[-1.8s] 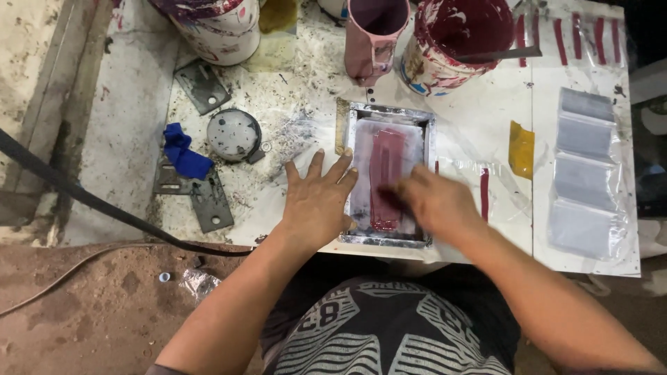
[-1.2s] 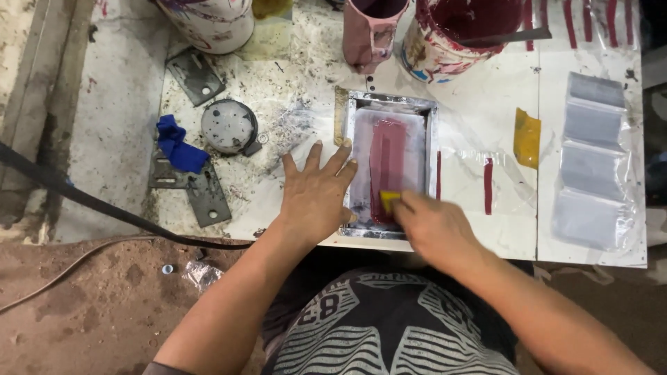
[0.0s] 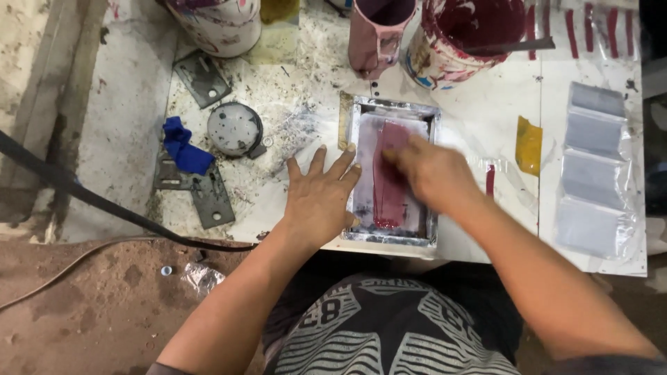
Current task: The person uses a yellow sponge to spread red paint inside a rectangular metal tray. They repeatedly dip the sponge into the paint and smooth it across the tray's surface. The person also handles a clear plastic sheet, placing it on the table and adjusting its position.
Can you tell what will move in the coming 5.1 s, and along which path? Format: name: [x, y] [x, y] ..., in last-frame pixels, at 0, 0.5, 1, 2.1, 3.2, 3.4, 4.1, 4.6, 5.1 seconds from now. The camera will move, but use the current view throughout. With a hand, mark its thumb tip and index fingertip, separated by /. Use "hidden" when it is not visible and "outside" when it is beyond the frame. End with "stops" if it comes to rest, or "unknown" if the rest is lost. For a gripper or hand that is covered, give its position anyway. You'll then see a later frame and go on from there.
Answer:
rectangular metal screen frame: [392, 171] [394, 169] [393, 174] [386, 174] [309, 167] [292, 169] [284, 159] [289, 159] [291, 160]
yellow sponge squeegee: [391, 155] [388, 223] [292, 222] stops
clear plastic sheet with red stripes: [482, 177] [482, 177] [482, 177] [510, 185] [481, 188] [473, 189] [462, 190] [457, 190] [450, 191]
left hand: [350, 220]/[356, 170] [350, 219]/[357, 170] [358, 213]/[358, 172] [354, 179]/[337, 177] [267, 174]/[251, 184] [248, 174]/[234, 169] [237, 165]/[226, 169] [240, 164]/[231, 168] [242, 154]/[228, 157]
right hand: [399, 161]/[402, 161] [396, 244]/[395, 239] [429, 245]/[436, 218] [523, 215]/[522, 201] [526, 215]/[526, 201] [522, 216]/[523, 200] [520, 215]/[522, 199] [522, 214]/[522, 200] [531, 208]/[540, 195]

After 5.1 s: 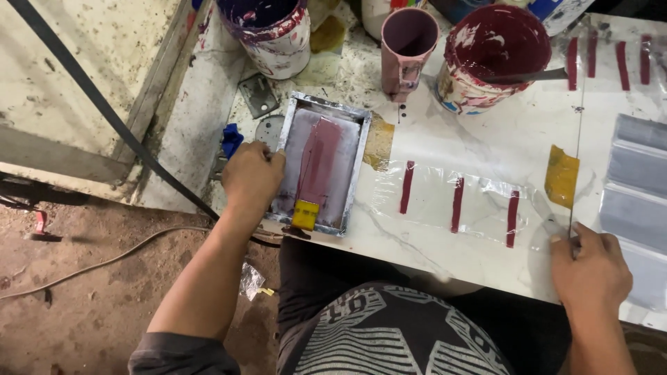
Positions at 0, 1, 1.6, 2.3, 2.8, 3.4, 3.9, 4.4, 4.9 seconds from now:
clear plastic sheet with red stripes: [459, 204] [460, 203] [460, 203] [461, 202] [471, 193] [528, 197] outside outside [643, 66]
left hand: [278, 154]/[268, 156] [393, 174]/[390, 165] [392, 162]/[393, 162] [387, 166]/[390, 165] [394, 163]/[401, 153] [410, 221]/[447, 236] [525, 179]/[525, 185] [594, 72]/[599, 69] [574, 59]/[551, 58]
right hand: [561, 238]/[575, 227] [555, 227]/[561, 228] [558, 226]/[563, 230] [578, 224]/[577, 227] [602, 205]/[600, 213] outside outside outside outside

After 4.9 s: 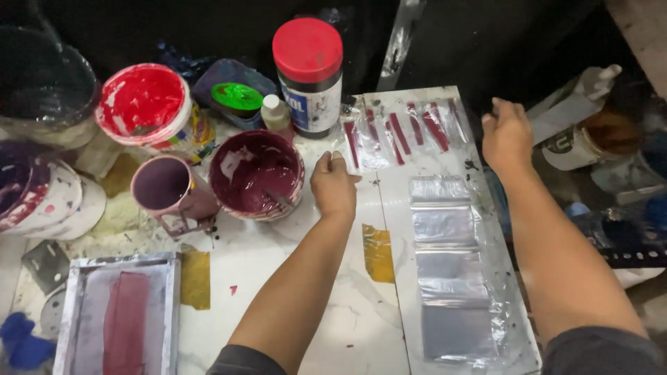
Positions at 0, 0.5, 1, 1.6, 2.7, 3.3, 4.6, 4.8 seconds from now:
blank clear plastic sheet: hidden hidden hidden [451, 304] [434, 329] outside outside outside
left hand: [338, 161]/[329, 156] [326, 292]/[315, 255] outside outside outside [240, 350]/[318, 362] outside/[185, 366] outside/[181, 374]
right hand: [492, 114]/[497, 101] [407, 222]/[409, 207] [317, 336]/[311, 322] [443, 351]/[452, 329] [486, 373]/[485, 364] outside outside [384, 355]/[380, 347]

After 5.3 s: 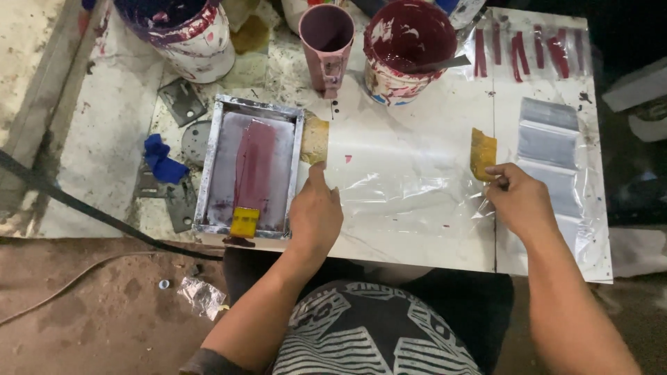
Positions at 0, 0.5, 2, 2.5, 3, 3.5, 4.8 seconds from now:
left hand: [331, 191]/[323, 167] [322, 187]/[320, 163] [333, 176]/[345, 161] [380, 236]/[365, 196] [376, 233]/[357, 193] [373, 234]/[357, 194] [382, 233]/[361, 192]
right hand: [492, 188]/[486, 174] [494, 181]/[492, 167] [503, 171]/[508, 159] [478, 232]/[485, 216] [448, 236]/[459, 210] [456, 234]/[465, 211] [449, 225]/[462, 200]

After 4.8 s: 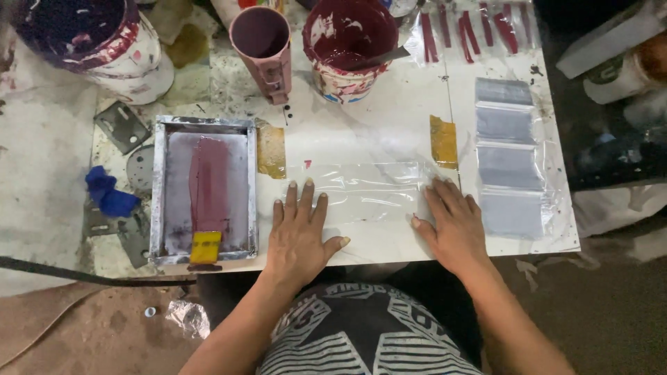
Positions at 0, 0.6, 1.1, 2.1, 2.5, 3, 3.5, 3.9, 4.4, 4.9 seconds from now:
rectangular metal screen frame: [205, 190] [205, 190] [205, 190] [209, 188] [212, 187] [277, 198] [368, 186] [388, 184] [416, 180] [427, 181]
blank clear plastic sheet: [365, 192] [365, 192] [366, 191] [367, 191] [369, 190] [372, 192] [322, 187] stops
left hand: [347, 238]/[323, 197] [346, 235]/[324, 196] [342, 252]/[315, 207] [166, 209]/[141, 207] [151, 212]/[143, 193] [228, 220]/[220, 222] [324, 209]/[315, 217] [347, 201]/[338, 211] [375, 199]/[367, 202] [382, 200]/[375, 202]
right hand: [415, 218]/[426, 191] [419, 205]/[436, 178] [434, 232]/[442, 209] [418, 241]/[421, 219] [421, 242]/[425, 222] [423, 248]/[424, 228] [432, 255]/[432, 232] [449, 249]/[449, 229] [469, 250]/[471, 231] [455, 261]/[463, 244]

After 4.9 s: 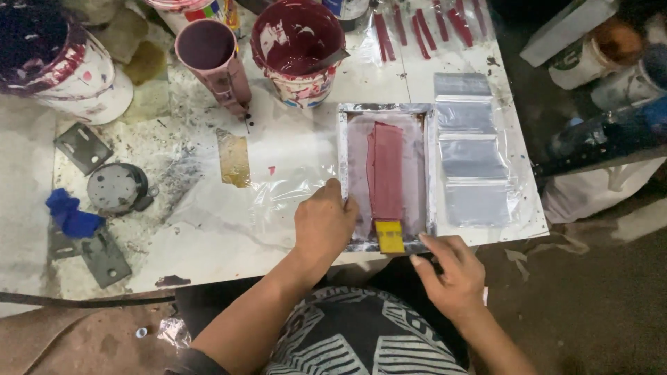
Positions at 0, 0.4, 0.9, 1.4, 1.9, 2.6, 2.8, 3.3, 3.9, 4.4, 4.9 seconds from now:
rectangular metal screen frame: [388, 178] [379, 183] [348, 184] [372, 185] [387, 187] stops
left hand: [344, 200]/[337, 202] [337, 203]/[329, 207] [314, 204]/[302, 210] [333, 205]/[321, 215] [351, 204]/[340, 214] [355, 204]/[342, 213] [357, 202]/[343, 212] [357, 203]/[343, 212] [357, 202]/[343, 213] [359, 206]/[345, 210] [361, 207]/[348, 210]
right hand: [417, 255]/[423, 237] [443, 244]/[449, 225] [430, 232]/[430, 217] [433, 240]/[433, 218] [447, 245]/[448, 224] [449, 244]/[449, 221] [449, 243]/[449, 221] [449, 244]/[448, 222] [449, 242]/[449, 221] [448, 239]/[448, 223] [449, 236]/[448, 221]

